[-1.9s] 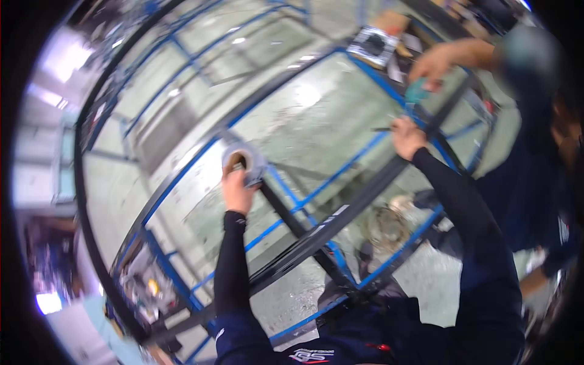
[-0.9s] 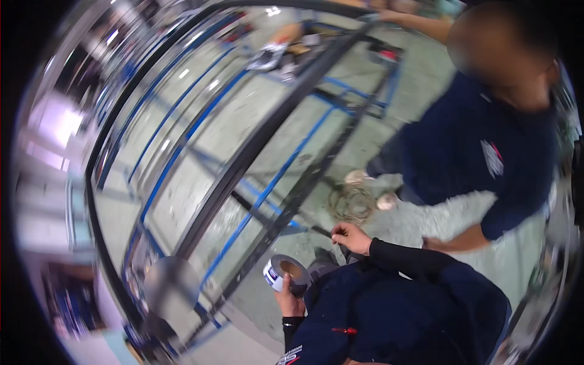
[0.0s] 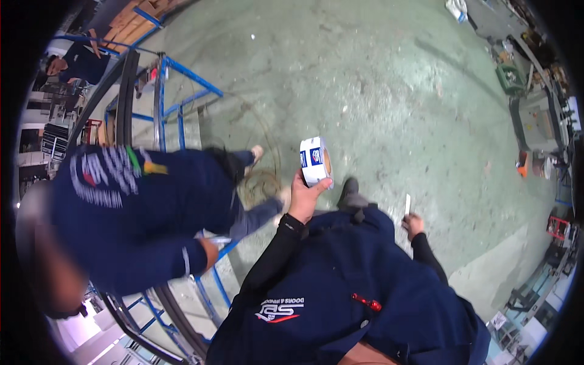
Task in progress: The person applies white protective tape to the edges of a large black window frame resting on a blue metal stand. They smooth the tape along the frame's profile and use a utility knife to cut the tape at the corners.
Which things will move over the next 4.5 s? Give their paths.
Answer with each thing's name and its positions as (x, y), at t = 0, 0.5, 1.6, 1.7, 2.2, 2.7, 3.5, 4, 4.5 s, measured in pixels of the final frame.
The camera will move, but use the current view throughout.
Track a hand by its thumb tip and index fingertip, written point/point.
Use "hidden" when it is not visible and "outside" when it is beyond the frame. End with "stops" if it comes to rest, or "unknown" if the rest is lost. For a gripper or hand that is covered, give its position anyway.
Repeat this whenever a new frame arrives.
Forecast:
white printed tape roll: (316, 162) (262, 67) (163, 10) (154, 11) (140, 40) (159, 37) (134, 49) (100, 89) (77, 115)
thin utility knife blade: (407, 206) (371, 102) outside outside (163, 11) (132, 31) (113, 55) (104, 69) (101, 75)
left hand: (328, 179)/(317, 167) (283, 77)/(275, 80) (177, 6)/(175, 17) (167, 8)/(164, 19) (148, 36)/(148, 49) (164, 34)/(168, 40) (136, 49)/(142, 50) (104, 86)/(108, 89) (80, 112)/(82, 115)
right hand: (406, 214)/(405, 211) (373, 106)/(372, 107) outside outside (194, 1)/(196, 1) (135, 30)/(135, 30) (114, 54)/(115, 54) (105, 68)/(105, 67) (102, 74)/(102, 73)

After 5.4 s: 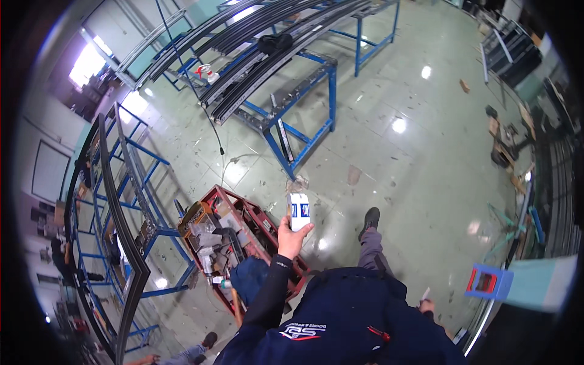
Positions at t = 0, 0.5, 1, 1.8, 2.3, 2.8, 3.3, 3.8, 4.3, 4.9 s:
white printed tape roll: (299, 211) (265, 123) (258, 120) (253, 117) stops
thin utility knife blade: (425, 296) (388, 89) (330, 66) hidden hidden hidden hidden hidden hidden hidden
black cloth: (275, 43) (275, 43) (275, 43) (275, 43) (258, 20) (176, 137) (218, 71) (270, 35) (277, 9) (307, 54)
long black aluminium profile: (269, 47) (269, 47) (269, 47) (269, 47) (269, 47) (269, 47) (269, 47) (269, 47) (269, 47) (283, 44)
left hand: (311, 224)/(297, 219) (279, 129)/(266, 132) (277, 127)/(258, 129) (321, 137)/(319, 154) (266, 193)/(264, 209) (166, 152)/(161, 138) (203, 81)/(193, 93) (267, 48)/(271, 50) (253, 66)/(260, 67) (253, 64)/(241, 66)
right hand: (419, 297)/(419, 296) (392, 95)/(393, 98) (334, 68)/(337, 69) (275, 36)/(276, 36) outside (190, 85)/(189, 96) (213, 41)/(208, 49) (271, 13)/(261, 19) outside/(282, 1) (302, 27)/(306, 29)

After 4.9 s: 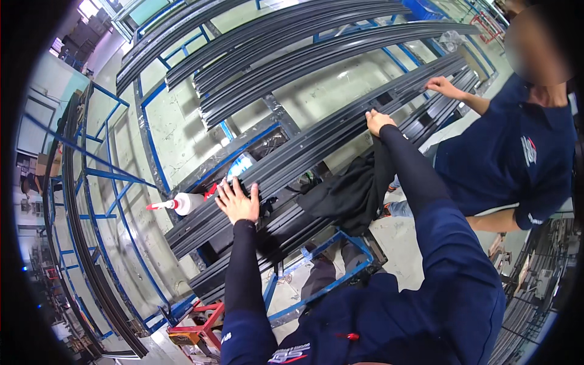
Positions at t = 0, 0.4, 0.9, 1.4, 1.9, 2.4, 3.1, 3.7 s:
black cloth: (354, 190) (363, 192) (347, 191) (357, 194) (348, 207) (343, 199) (385, 163) (387, 160)
long black aluminium profile: (321, 139) (327, 141) (324, 136) (333, 137) (327, 147) (322, 136) (351, 126) (349, 128)
left hand: (254, 186)/(233, 177) (253, 189)/(231, 180) (253, 195)/(233, 195) (239, 182)/(234, 203) (240, 181)/(234, 200) (240, 176)/(230, 197) (367, 132)/(356, 119) (371, 131)/(358, 117)
right hand: (369, 112)/(374, 110) (359, 116)/(361, 118) (370, 110)/(371, 106) (382, 116)/(385, 113) (343, 172)/(327, 166) (362, 148)/(351, 142) (391, 104)/(389, 100) (393, 105)/(387, 103)

